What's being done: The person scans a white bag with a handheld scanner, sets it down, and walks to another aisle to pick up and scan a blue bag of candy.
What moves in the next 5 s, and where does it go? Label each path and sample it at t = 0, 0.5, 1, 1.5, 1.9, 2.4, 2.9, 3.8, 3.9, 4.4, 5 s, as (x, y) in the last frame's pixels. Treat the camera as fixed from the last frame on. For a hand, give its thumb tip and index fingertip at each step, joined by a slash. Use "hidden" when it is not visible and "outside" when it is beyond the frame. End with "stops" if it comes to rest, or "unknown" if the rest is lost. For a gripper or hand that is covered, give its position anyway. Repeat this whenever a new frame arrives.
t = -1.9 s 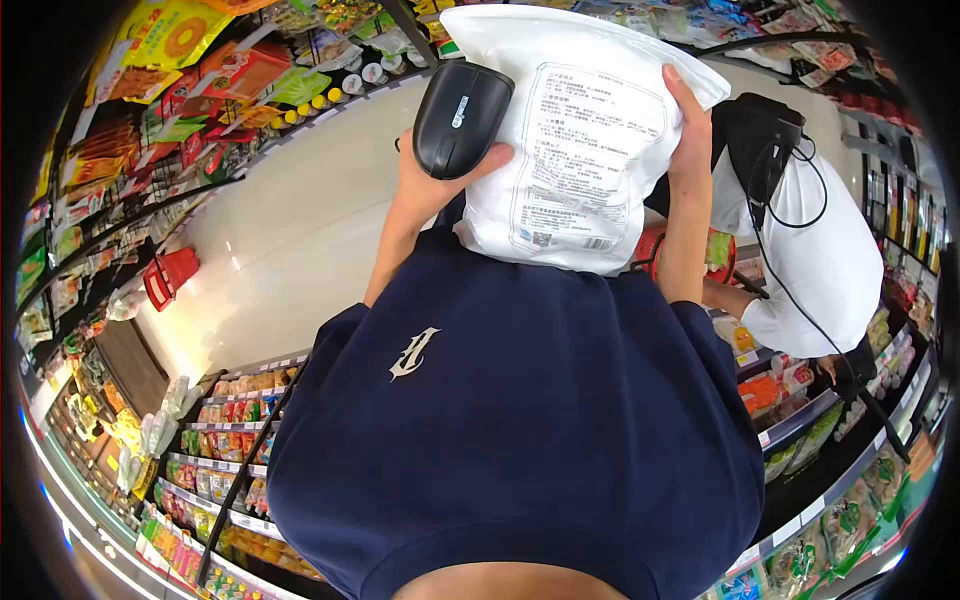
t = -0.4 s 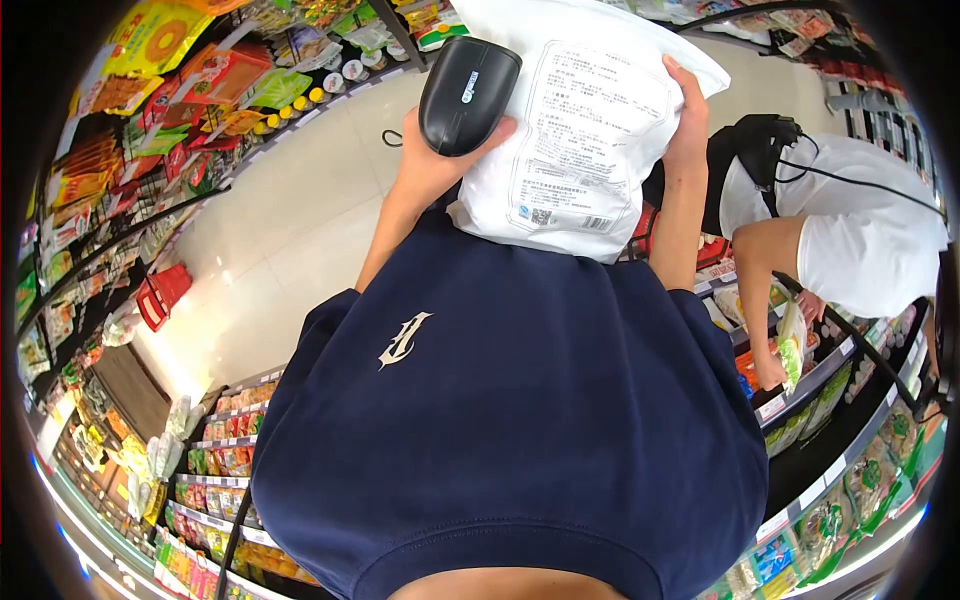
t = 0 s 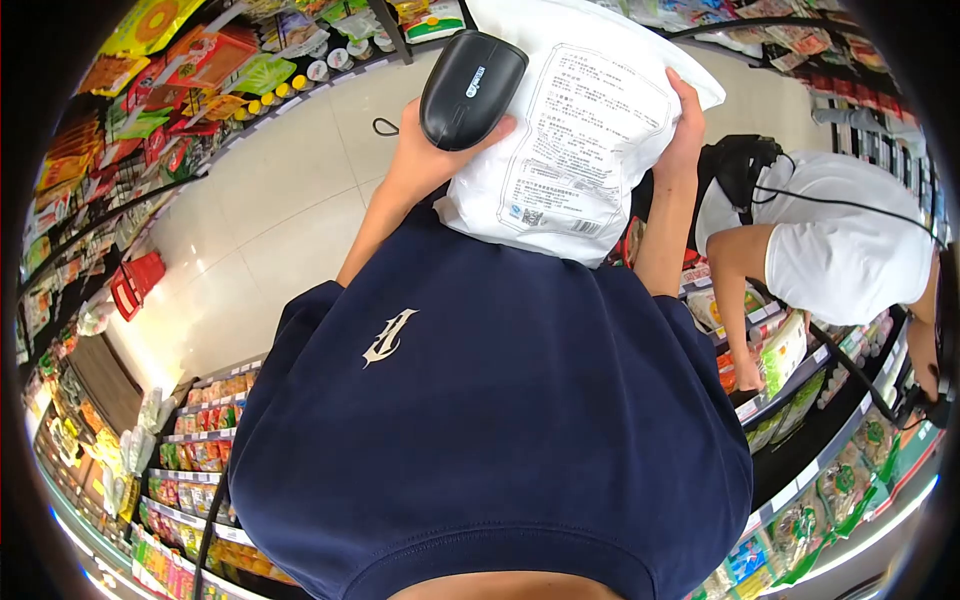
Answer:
white plastic bag: (573, 127) (566, 115) (569, 107) (575, 87) (590, 32) (627, 6) (634, 33) (570, 180) (566, 176) (541, 182) (578, 191)
black handheld barcode scanner: (471, 90) (459, 91) (468, 75) (485, 44) outside outside outside (502, 118) (493, 118) (459, 130) (517, 135)
left hand: (515, 130)/(494, 100) (507, 124)/(481, 98) (517, 107)/(491, 81) (527, 73)/(502, 56) (550, 10)/outside outside (597, 2)/outside (519, 168)/(512, 133) (513, 168)/(504, 131) (487, 174)/(474, 145) (545, 184)/(528, 152)
right hand: (675, 77)/(646, 60) (659, 52)/(628, 40) (660, 47)/(631, 34) (649, 40)/(624, 33) (660, 7)/(634, 3) (695, 1)/outside (714, 37)/(691, 24) (667, 157)/(648, 142) (669, 151)/(651, 134) (642, 137)/(619, 121) (672, 160)/(642, 134)

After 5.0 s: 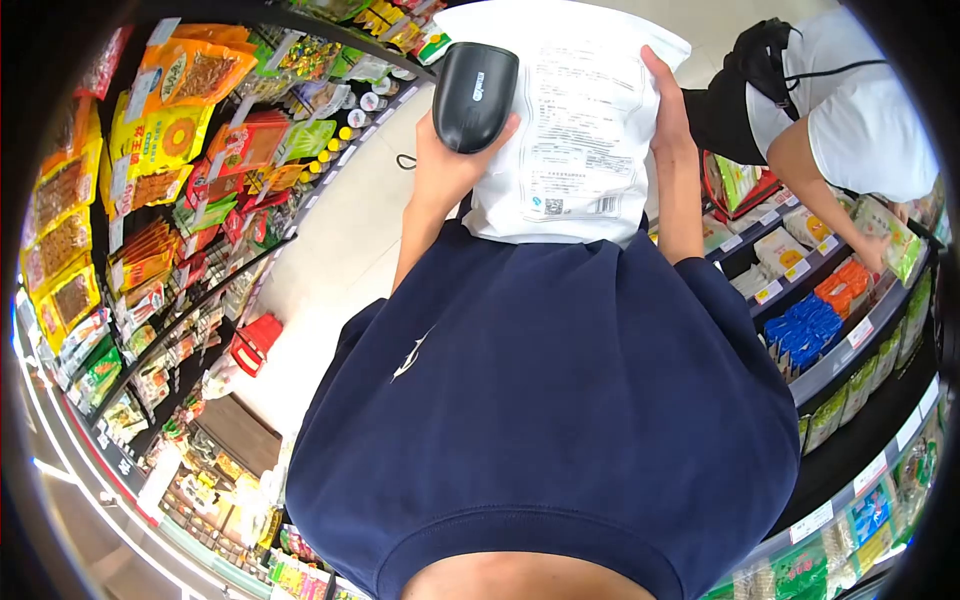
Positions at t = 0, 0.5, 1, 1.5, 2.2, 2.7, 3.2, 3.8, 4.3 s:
white plastic bag: (567, 120) (614, 136) (615, 160) (597, 165) (578, 167) (554, 159) (474, 131) (453, 100) (440, 18)
black handheld barcode scanner: (474, 96) (549, 87) (548, 126) (530, 147) (497, 164) (481, 149) (399, 124) (372, 97) (373, 15)
left hand: (518, 124)/(496, 105) (593, 140)/(558, 94) (597, 160)/(563, 128) (568, 173)/(546, 154) (543, 190)/(516, 166) (525, 178)/(493, 145) (441, 148)/(411, 118) (408, 107)/(393, 93) (415, 30)/(387, 14)
right hand: (645, 53)/(612, 46) (650, 113)/(640, 80) (644, 130)/(640, 102) (629, 130)/(625, 114) (666, 150)/(612, 131) (619, 134)/(578, 120) (524, 86)/(514, 75) (501, 72)/(502, 77) outside/(480, 10)

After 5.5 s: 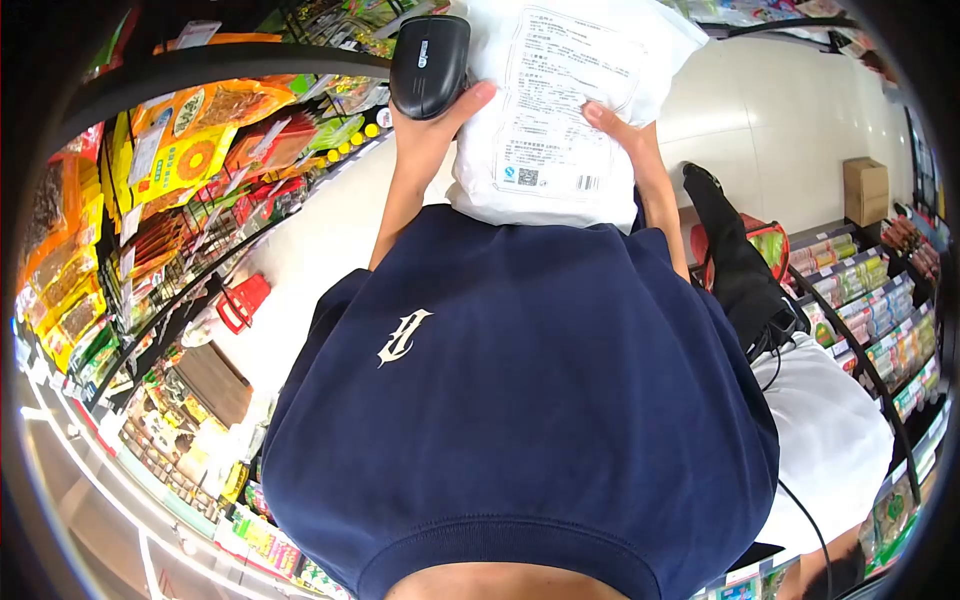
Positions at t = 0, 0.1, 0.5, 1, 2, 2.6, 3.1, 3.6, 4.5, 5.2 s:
white plastic bag: (558, 97) (558, 98) (585, 107) (607, 105) (584, 106) (569, 97) (574, 105) (589, 108) stops
black handheld barcode scanner: (429, 66) (426, 72) (462, 55) (483, 51) (464, 66) (458, 74) (467, 76) (488, 71) (498, 68) (498, 69)
left hand: (493, 94)/(469, 78) (487, 93)/(462, 81) (514, 106)/(497, 75) (546, 102)/(520, 61) (528, 109)/(500, 69) (518, 101)/(491, 73) (525, 111)/(500, 75) (543, 113)/(520, 76) (552, 108)/(523, 67) (554, 112)/(528, 81)
right hand: (586, 110)/(595, 74) (589, 114)/(594, 79) (620, 122)/(622, 84) (662, 110)/(645, 78) (627, 105)/(624, 78) (616, 100)/(625, 71) (620, 109)/(625, 82) (629, 115)/(631, 93) (640, 110)/(644, 82) (637, 117)/(640, 88)

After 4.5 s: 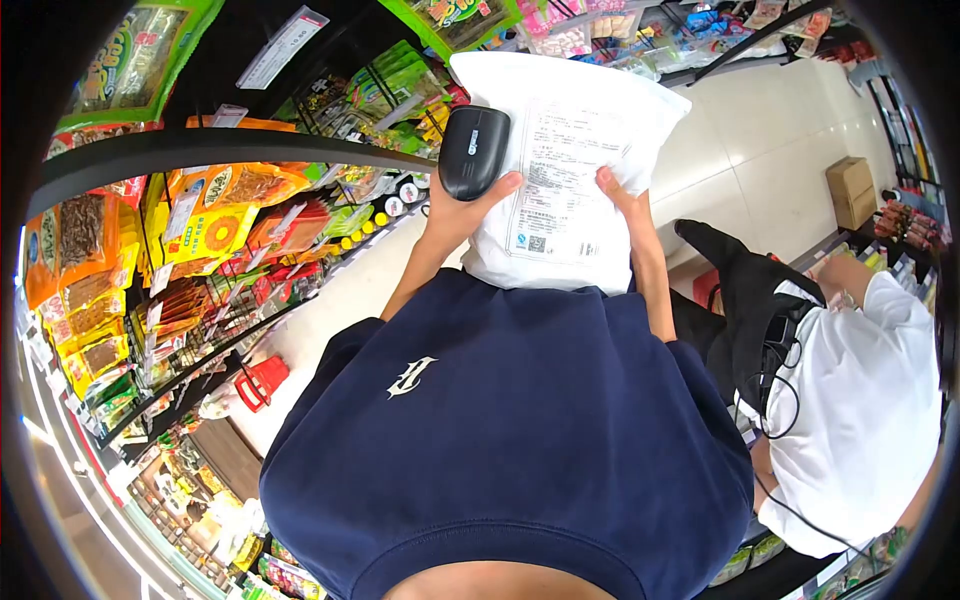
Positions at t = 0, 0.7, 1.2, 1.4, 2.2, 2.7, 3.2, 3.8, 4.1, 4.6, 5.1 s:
white plastic bag: (561, 169) (559, 173) (535, 186) (503, 188) (416, 337) (399, 379) (434, 338) (477, 331) (508, 282) (582, 211) (610, 213)
black handheld barcode scanner: (474, 151) (475, 153) (456, 172) (430, 191) (379, 351) (368, 390) (381, 372) (400, 348) (420, 308) (480, 212) (519, 204)
left hand: (522, 181)/(496, 148) (524, 184)/(501, 160) (500, 210)/(469, 172) (475, 224)/(435, 183) (415, 364)/(379, 339) (399, 406)/(367, 374) (411, 384)/(396, 364) (442, 362)/(426, 342) (465, 321)/(438, 294) (521, 229)/(473, 207) (573, 223)/(546, 203)
right hand: (599, 169)/(604, 144) (599, 177)/(602, 150) (576, 186)/(560, 187) (546, 184)/(535, 183) (414, 338)/(436, 314) (411, 389)/(444, 357) (474, 308)/(470, 290) (517, 307)/(514, 277) (561, 265)/(558, 241) (638, 209)/(617, 190) (664, 192)/(641, 178)

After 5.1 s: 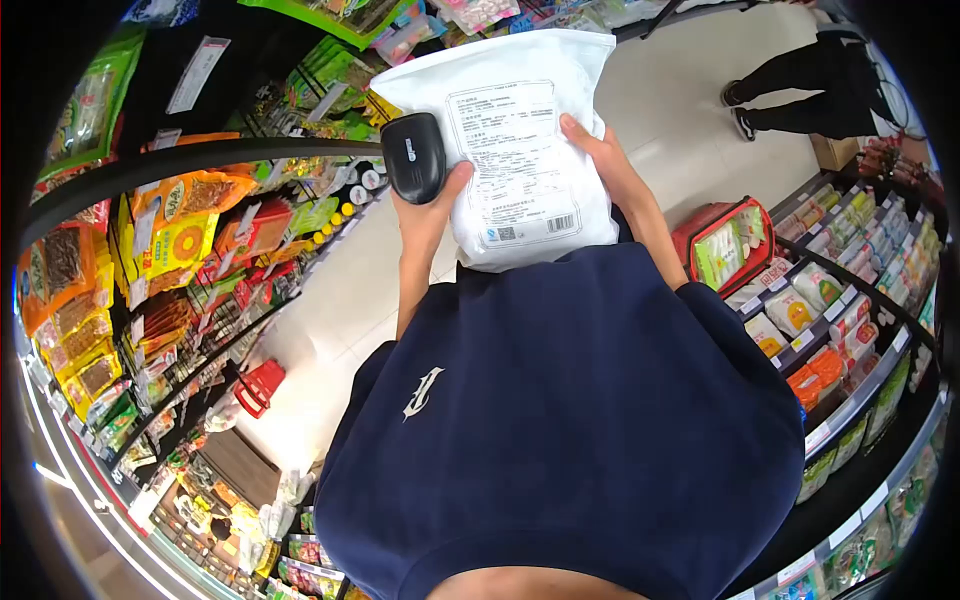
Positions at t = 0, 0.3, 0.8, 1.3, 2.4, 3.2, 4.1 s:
white plastic bag: (513, 150) (498, 154) (460, 173) (438, 200) (452, 261) (563, 189) (589, 172)
black handheld barcode scanner: (414, 157) (401, 171) (380, 199) (347, 216) (376, 255) (484, 172) (504, 167)
left hand: (470, 165)/(444, 152) (456, 175)/(423, 156) (426, 194)/(402, 187) (389, 230)/(377, 217) (409, 276)/(396, 262) (528, 195)/(500, 180) (549, 182)/(525, 176)
right hand: (567, 117)/(550, 111) (551, 116)/(538, 107) (506, 141)/(490, 142) (470, 188)/(481, 157) (477, 240)/(489, 220) (603, 177)/(595, 165) (636, 158)/(617, 149)

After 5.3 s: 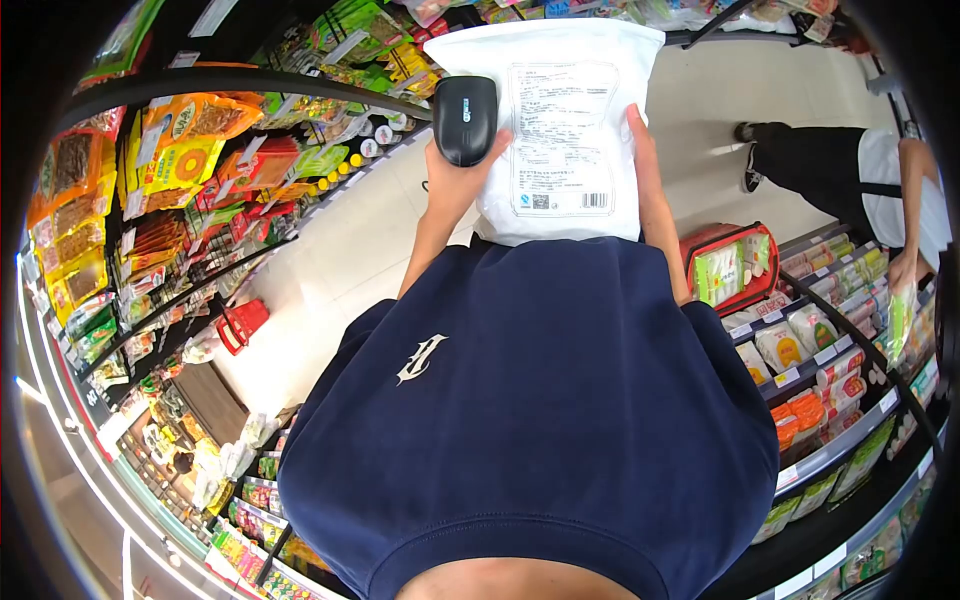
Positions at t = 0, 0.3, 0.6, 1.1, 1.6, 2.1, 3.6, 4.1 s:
white plastic bag: (558, 130) (558, 128) (559, 125) (567, 126) (566, 121) (563, 88) (523, 47) (519, 46)
black handheld barcode scanner: (465, 120) (466, 117) (466, 113) (476, 111) (475, 103) (474, 59) (427, 27) (424, 31)
left hand: (510, 136)/(489, 128) (511, 132)/(489, 125) (512, 130)/(490, 124) (521, 127)/(497, 119) (521, 121)/(497, 112) (512, 82)/(492, 72) (460, 42)/(450, 28) (459, 44)/(447, 27)
right hand: (633, 107)/(597, 110) (636, 107)/(598, 108) (637, 105)/(599, 108) (643, 106)/(607, 107) (646, 104)/(606, 108) (642, 85)/(603, 88) (606, 21)/(599, 30) (587, 21)/(575, 31)

